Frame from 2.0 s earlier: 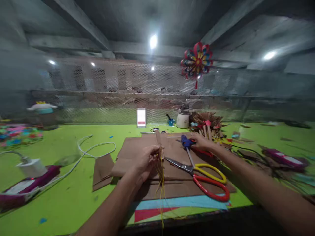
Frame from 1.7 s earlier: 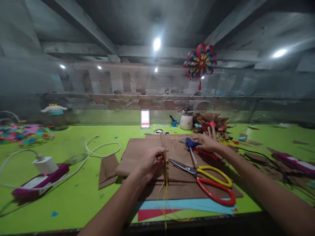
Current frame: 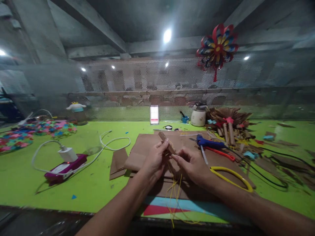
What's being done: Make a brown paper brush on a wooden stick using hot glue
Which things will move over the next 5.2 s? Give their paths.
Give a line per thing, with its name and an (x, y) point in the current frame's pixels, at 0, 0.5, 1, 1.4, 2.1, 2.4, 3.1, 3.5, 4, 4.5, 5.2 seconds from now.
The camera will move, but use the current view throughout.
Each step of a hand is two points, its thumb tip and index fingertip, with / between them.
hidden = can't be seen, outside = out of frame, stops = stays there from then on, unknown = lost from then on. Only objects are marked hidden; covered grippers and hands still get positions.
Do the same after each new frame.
folded brown paper bundle: (170, 149) (167, 146) (169, 147) (167, 149) (168, 149) (169, 147) (168, 148) (172, 145) (165, 135) (168, 138) (179, 151)
yellow string: (176, 190) (171, 182) (173, 188) (173, 191) (176, 188) (175, 188) (177, 188) (180, 183) (172, 180) (175, 190) (171, 195)
left hand: (170, 140)/(170, 146) (167, 140)/(169, 145) (170, 141)/(170, 144) (167, 139)/(167, 146) (162, 136)/(162, 141) (165, 137)/(164, 142) (158, 134)/(158, 140) (159, 132)/(160, 136) (151, 128)/(155, 127) (153, 127)/(157, 126) (162, 171)/(159, 143)
right hand: (173, 156)/(177, 162) (171, 156)/(174, 162) (172, 152)/(175, 162) (172, 154)/(174, 164) (174, 155)/(175, 164) (173, 154)/(174, 162) (175, 156)/(175, 160) (183, 164)/(176, 157) (219, 143)/(221, 152) (219, 129)/(226, 144) (200, 164)/(192, 153)

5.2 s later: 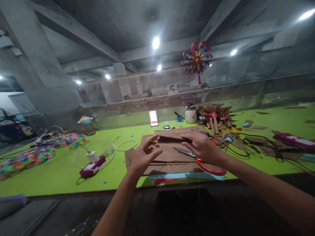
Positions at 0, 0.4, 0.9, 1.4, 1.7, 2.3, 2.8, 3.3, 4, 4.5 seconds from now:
folded brown paper bundle: (171, 139) (184, 147) (181, 162) (176, 177) (176, 179) (182, 188) (181, 190) (182, 191) (177, 151) (173, 146)
yellow string: (168, 163) (156, 155) (174, 201) (160, 206) (163, 213) (178, 227) (179, 229) (182, 230) (193, 158) (190, 154)
left hand: (162, 151)/(159, 136) (142, 171)/(148, 167) (114, 180)/(117, 174) (176, 175)/(181, 186) (176, 175)/(181, 187) (181, 182)/(192, 195) (180, 184)/(191, 195) (182, 184)/(193, 193) (179, 143)/(185, 149) (174, 138)/(176, 142)
right hand: (184, 144)/(179, 139) (199, 146)/(192, 143) (202, 162)/(190, 155) (191, 174)/(181, 167) (190, 178)/(180, 167) (198, 185)/(187, 174) (197, 182)/(183, 161) (197, 183)/(189, 174) (195, 132)/(193, 133) (199, 138)/(195, 135)

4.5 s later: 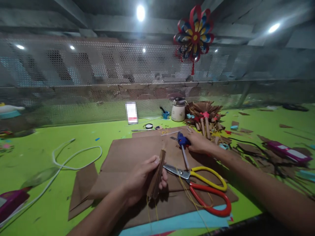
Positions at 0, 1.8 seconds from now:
yellow string: (187, 193) (174, 181)
left hand: (160, 159)/(163, 165) (155, 156)/(161, 168)

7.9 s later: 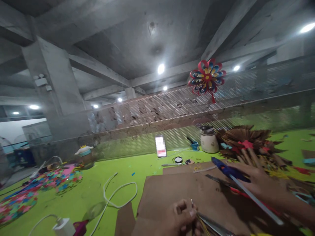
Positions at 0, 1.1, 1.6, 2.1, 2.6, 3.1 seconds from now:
folded brown paper bundle: (194, 216) (191, 227) outside outside (213, 197) (219, 216)
blue hot glue gun: (229, 171) (219, 176) (241, 200) stops
yellow string: (204, 227) outside outside outside (184, 235) outside
left hand: (195, 210)/(196, 209) (200, 206)/(198, 209) (207, 218)/(220, 234) (204, 207)/outside outside outside
right hand: (232, 178)/(223, 168) (228, 183)/(220, 175) (218, 222)/(201, 197) (225, 231)/(218, 223) (233, 196)/(227, 189) (241, 210)/(230, 199)

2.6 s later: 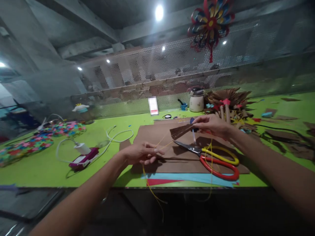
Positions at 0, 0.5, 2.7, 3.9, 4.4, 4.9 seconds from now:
folded brown paper bundle: (182, 130) (183, 138) hidden (152, 131) (165, 130) (164, 132)
yellow string: (158, 147) (147, 154) (149, 143) (153, 156) (172, 162) (171, 163)
left hand: (159, 152)/(164, 156) (127, 168)/(123, 176) unknown
right hand: (194, 127)/(193, 126) (196, 133)/(192, 130) (154, 159)/(153, 165) (162, 145)/(166, 154) (171, 126)/(172, 127) (170, 130)/(173, 133)

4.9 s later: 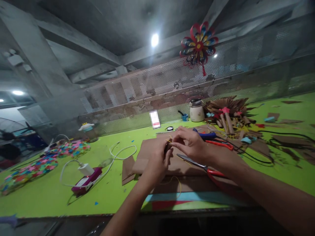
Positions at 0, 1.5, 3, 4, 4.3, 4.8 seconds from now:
folded brown paper bundle: (167, 146) (172, 154) (167, 159) (152, 167) (145, 165) (147, 157)
yellow string: (177, 180) (172, 181) (171, 183) (163, 183) (154, 181) (155, 185)
left hand: (175, 152)/(175, 151) (180, 154)/(181, 155) (176, 156)/(177, 159) (157, 148)/(164, 153) (151, 144)/(157, 149) (142, 140)/(145, 139)
right hand: (173, 143)/(176, 146) (177, 146)/(179, 149) (175, 151)/(171, 153) (170, 152)/(171, 156) (164, 175)/(174, 183) (158, 177)/(158, 174)

